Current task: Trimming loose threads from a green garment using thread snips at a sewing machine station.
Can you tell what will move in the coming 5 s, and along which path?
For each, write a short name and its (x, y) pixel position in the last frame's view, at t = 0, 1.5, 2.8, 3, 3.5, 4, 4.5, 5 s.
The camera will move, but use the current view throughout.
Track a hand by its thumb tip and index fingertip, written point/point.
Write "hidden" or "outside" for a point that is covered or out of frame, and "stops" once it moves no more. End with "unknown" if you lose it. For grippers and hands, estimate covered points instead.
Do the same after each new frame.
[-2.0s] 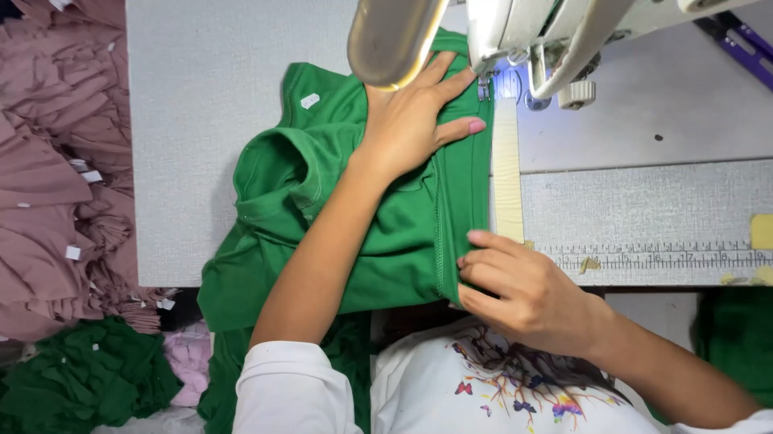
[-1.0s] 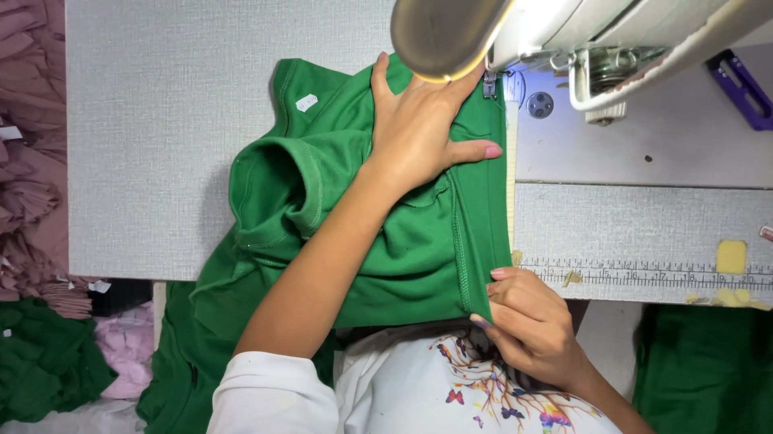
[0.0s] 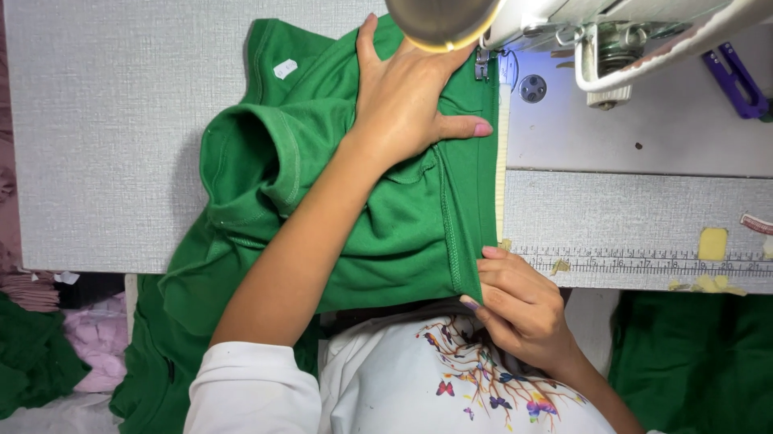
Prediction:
green T-shirt: (338, 193) (331, 191) (305, 142) (305, 154) (308, 152) (314, 153) (304, 150) (296, 150)
left hand: (490, 135)/(484, 31) (435, 161)/(420, 69) (414, 147)/(423, 118) (464, 145)/(465, 125) (491, 164)/(498, 150) (493, 175)/(504, 115) (482, 190)/(481, 104) (491, 182)/(470, 98)
right hand: (467, 300)/(469, 295) (670, 223)/(631, 208) (463, 286)/(473, 299) (452, 288)/(462, 304) (457, 295)/(455, 294) (472, 297)/(466, 299) (508, 205)/(475, 191) (503, 187)/(469, 184)

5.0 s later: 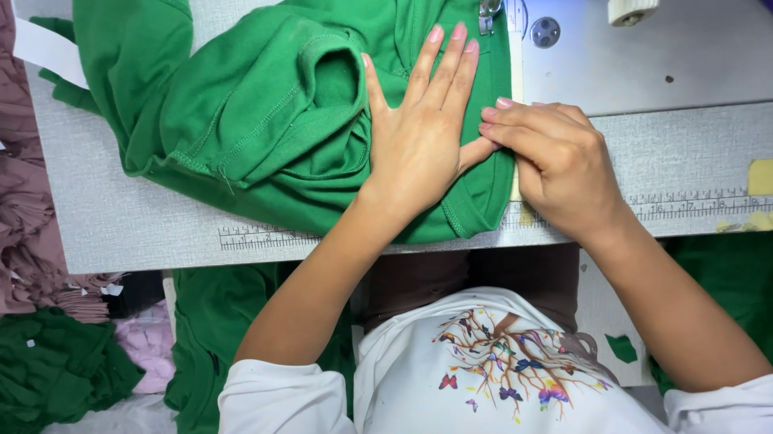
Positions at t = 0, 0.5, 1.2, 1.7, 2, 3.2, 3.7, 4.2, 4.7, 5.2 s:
green T-shirt: (302, 121) (288, 97) (308, 113) (303, 107) (294, 98) (312, 126) (308, 124) (317, 131) (297, 113) (315, 111)
left hand: (504, 130)/(473, 42) (500, 121)/(474, 54) (509, 149)/(496, 65) (493, 165)/(475, 63) (489, 157)/(456, 37) (507, 176)/(480, 70) (515, 278)/(473, 262) (510, 163)/(494, 73) (496, 154)/(464, 33) (474, 274)/(431, 264)
right hand: (517, 131)/(480, 131) (516, 105)/(478, 90) (506, 222)/(491, 212) (514, 165)/(484, 155) (522, 148)/(480, 137) (518, 170)/(490, 160) (525, 117)/(482, 103) (514, 227)/(500, 217) (521, 135)/(480, 129) (516, 105)/(477, 91)

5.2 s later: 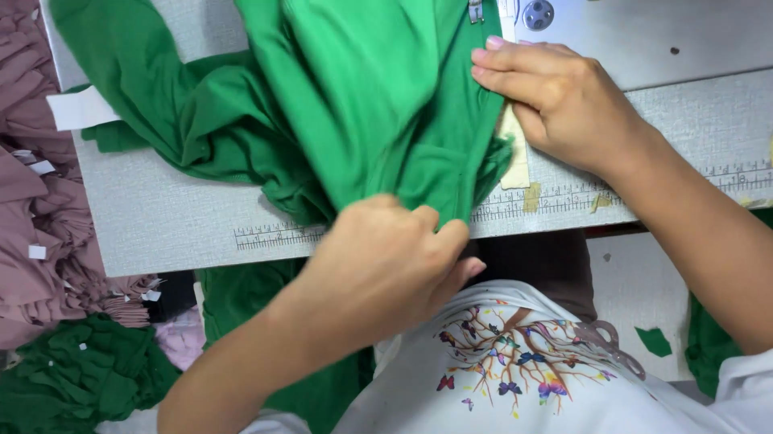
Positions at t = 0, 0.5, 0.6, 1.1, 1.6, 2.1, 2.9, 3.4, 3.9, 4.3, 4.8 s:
green T-shirt: (314, 108) (319, 44) (302, 38) (320, 92) (309, 85) (269, 59) (281, 60) (292, 69) (287, 64) (286, 64) (278, 59)
left hand: (473, 256)/(431, 248) (394, 151)/(370, 169) (380, 166)/(356, 155) (509, 121)/(493, 45) (507, 128)/(461, 35) (380, 167)/(367, 169) (407, 64)/(396, 59) (495, 111)/(470, 46) (489, 77)/(462, 2) (497, 87)/(464, 9) (487, 116)/(441, 93)
right hand: (513, 90)/(472, 78) (478, 131)/(470, 138) (457, 132)/(455, 129) (503, 175)/(488, 169) (514, 120)/(481, 122) (518, 81)/(470, 68) (491, 150)/(486, 147) (514, 127)/(490, 117) (517, 73)/(475, 63) (509, 81)/(485, 76) (505, 98)/(479, 91)

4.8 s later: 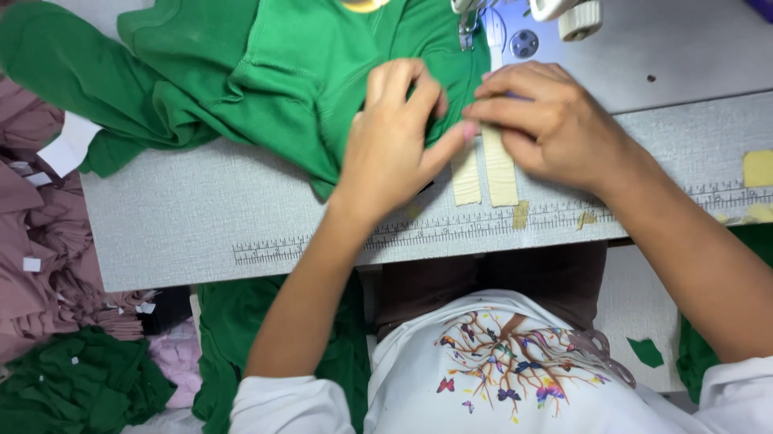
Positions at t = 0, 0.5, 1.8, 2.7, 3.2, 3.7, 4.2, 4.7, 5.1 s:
green T-shirt: (278, 84) (290, 113) (278, 94) (274, 77) (275, 82) (270, 67) (241, 125) (207, 200) (224, 199)
purple thread snips: outside outside outside outside outside outside (628, 84) (423, 158) (348, 184)
left hand: (476, 138)/(432, 115) (476, 112)/(457, 96) (488, 115)/(454, 49) (489, 59)/(448, 3) (487, 58)/(452, 5) (490, 70)/outside (434, 142)/(398, 71) (384, 213)/(351, 154) (275, 234)/(246, 224)
right hand: (493, 120)/(468, 114) (477, 141)/(476, 134) (503, 117)/(460, 106) unknown

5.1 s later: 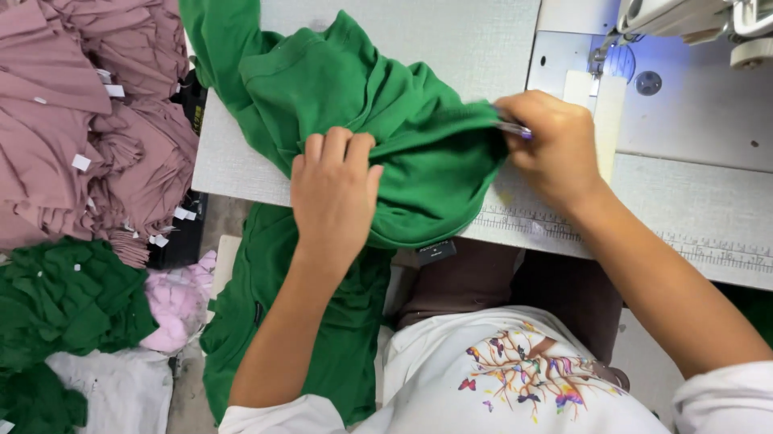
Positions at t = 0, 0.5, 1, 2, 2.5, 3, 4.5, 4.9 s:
green T-shirt: (356, 127) (535, 207) (547, 193) (503, 183) (508, 189) (504, 192) (510, 200) (523, 178)
purple thread snips: (512, 127) outside outside (634, 221) (632, 222) (629, 220) (709, 128) (734, 178)
left hand: (382, 174)/(371, 153) (439, 158)/(470, 159) (485, 137)/(492, 122) (606, 142)/(631, 114) (605, 144)/(634, 99) (604, 157)/(631, 108) (609, 132)/(640, 82) (618, 143)/(660, 137)
right hand: (517, 132)/(500, 105) outside/(766, 219) (756, 178)/(729, 203) (656, 185)/(585, 210) (648, 184)/(581, 204) (646, 185)/(585, 210) (680, 125)/(674, 113) (749, 133)/(730, 117)

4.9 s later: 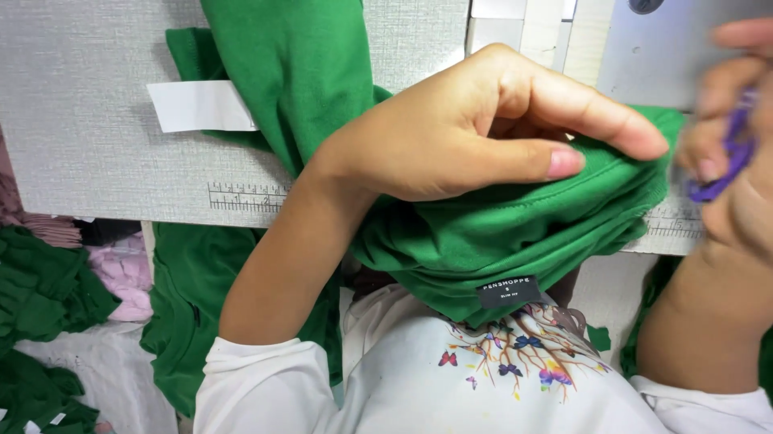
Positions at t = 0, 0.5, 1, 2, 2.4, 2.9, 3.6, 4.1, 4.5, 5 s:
green T-shirt: (441, 211) (431, 219) (433, 224) (446, 234) (447, 242) (448, 250) (444, 249) (441, 255) (430, 249) (430, 262)
purple thread snips: (733, 142) (621, 276) (619, 258) (645, 259) (643, 260) (645, 263) (642, 246) (666, 242) (614, 277) (612, 285)
left hand: (581, 163)/(648, 145) (585, 158)/(634, 111) (577, 154)/(619, 113) (585, 161)/(651, 92) (570, 171)/(664, 95) (575, 176)/(667, 99) (571, 167)/(640, 106) (564, 193)/(665, 108) (559, 180)/(620, 100) (548, 192)/(639, 91)
right hand: (769, 82)/(744, 45) (662, 256)/(555, 222) (648, 214)/(551, 214) (678, 212)/(572, 208) (675, 213)/(570, 210) (677, 220)/(572, 211) (660, 209)/(596, 223) (697, 208)/(626, 231) (650, 240)/(560, 247) (639, 242)/(550, 256)

